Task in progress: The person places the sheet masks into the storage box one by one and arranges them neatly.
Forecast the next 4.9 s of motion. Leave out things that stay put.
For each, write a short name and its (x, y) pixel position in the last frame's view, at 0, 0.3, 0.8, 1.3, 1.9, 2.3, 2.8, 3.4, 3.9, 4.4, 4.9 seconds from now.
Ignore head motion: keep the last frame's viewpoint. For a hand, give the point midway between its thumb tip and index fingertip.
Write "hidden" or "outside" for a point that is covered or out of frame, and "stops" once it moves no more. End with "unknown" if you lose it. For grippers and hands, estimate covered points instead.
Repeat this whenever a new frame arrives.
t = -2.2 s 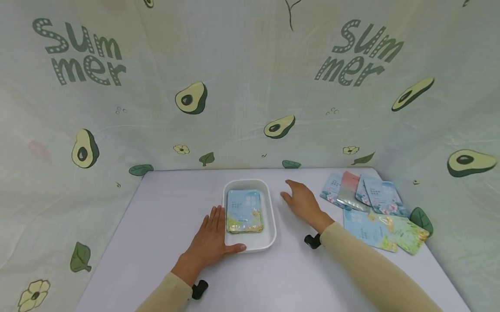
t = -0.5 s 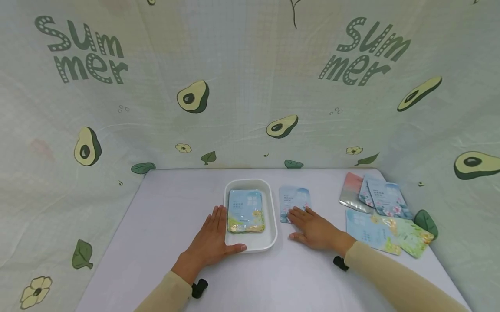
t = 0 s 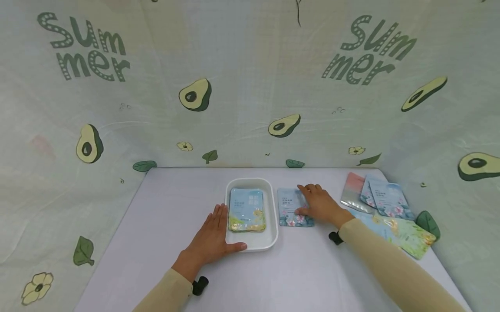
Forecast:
blue sheet mask with pink flowers: (295, 207) (294, 208) (294, 208) (294, 208) (293, 208) (294, 204) (295, 199) (297, 192) (291, 182) (259, 196) (247, 203)
right hand: (298, 202) (297, 202) (297, 202) (298, 204) (296, 201) (300, 196) (304, 193) (308, 185) (301, 175) (268, 188) (254, 194)

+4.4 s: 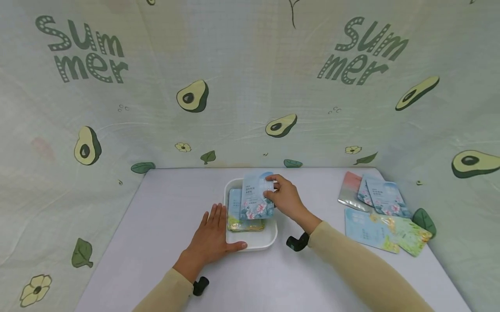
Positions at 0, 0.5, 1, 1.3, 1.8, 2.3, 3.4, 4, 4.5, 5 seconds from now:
blue sheet mask with pink flowers: (257, 196) (245, 203) (245, 206) stops
light blue sheet mask with yellow flowers: (371, 230) (371, 230) (371, 230) (371, 230) (371, 230) (376, 226) (318, 206) (311, 202) (308, 203) (294, 209)
right hand: (266, 187) (252, 194) (251, 197) (256, 195) (287, 188) (337, 200) (296, 213) (318, 201) (315, 224) (298, 237)

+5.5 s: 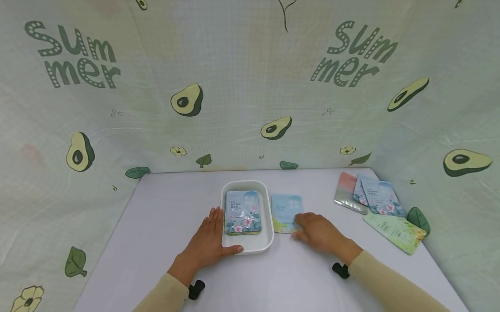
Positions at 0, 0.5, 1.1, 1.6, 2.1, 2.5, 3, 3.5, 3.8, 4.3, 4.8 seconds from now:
light blue sheet mask with yellow flowers: (287, 213) (289, 214) (288, 213) (288, 210) (287, 209) (289, 208) (292, 202) (293, 192) (285, 188) (257, 198) (243, 207)
right hand: (296, 230) (296, 206) (294, 208) (296, 205) (294, 201) (296, 198) (301, 191) (302, 181) (294, 177) (265, 186) (249, 195)

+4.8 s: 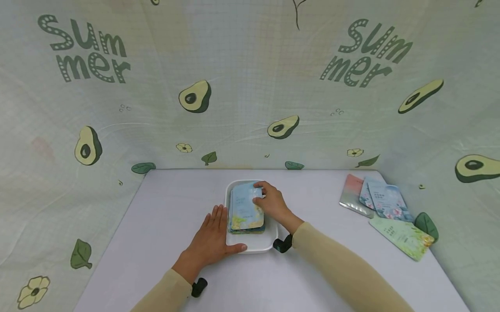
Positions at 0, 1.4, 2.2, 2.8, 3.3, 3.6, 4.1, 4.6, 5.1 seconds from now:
blue sheet mask with pink flowers: (389, 202) (389, 202) (389, 202) (390, 199) (384, 201) (363, 198) (313, 203) (302, 207) (301, 208)
right hand: (254, 194) (264, 192) (311, 193) (374, 206) (368, 209) (341, 208) (298, 220) (301, 205) (307, 205)

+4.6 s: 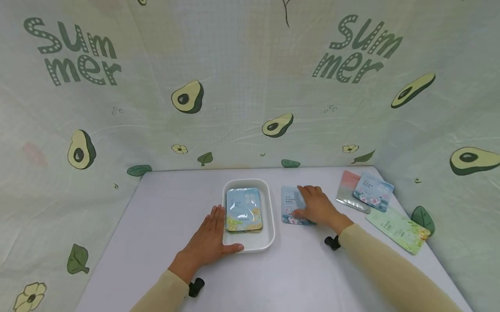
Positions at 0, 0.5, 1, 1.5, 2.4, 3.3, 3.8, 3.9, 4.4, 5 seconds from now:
blue sheet mask with pink flowers: (298, 205) (298, 206) (297, 204) (297, 202) (266, 199) (242, 207) stops
blue sheet mask with pink flowers: (373, 192) (373, 192) (373, 192) (373, 192) (373, 192) (373, 192) (373, 192) (373, 192) (375, 188) (332, 192)
right hand: (298, 203) (303, 203) (301, 196) (302, 194) (273, 186) (249, 199) (292, 185) (309, 186) (358, 198) (321, 212)

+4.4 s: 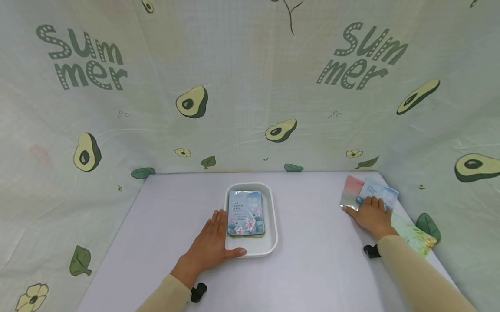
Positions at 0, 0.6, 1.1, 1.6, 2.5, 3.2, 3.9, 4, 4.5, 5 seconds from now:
blue sheet mask with pink flowers: (377, 195) (333, 199) (312, 210) (313, 210) (310, 208) (304, 204) (283, 194) (274, 198) (247, 210) (245, 212)
pink and silver sheet mask: (353, 195) (349, 205) (337, 200) stops
right hand: (362, 203) (323, 217) (314, 209) (316, 205) (315, 198) (315, 192) (293, 183) (284, 186) (255, 199) (254, 202)

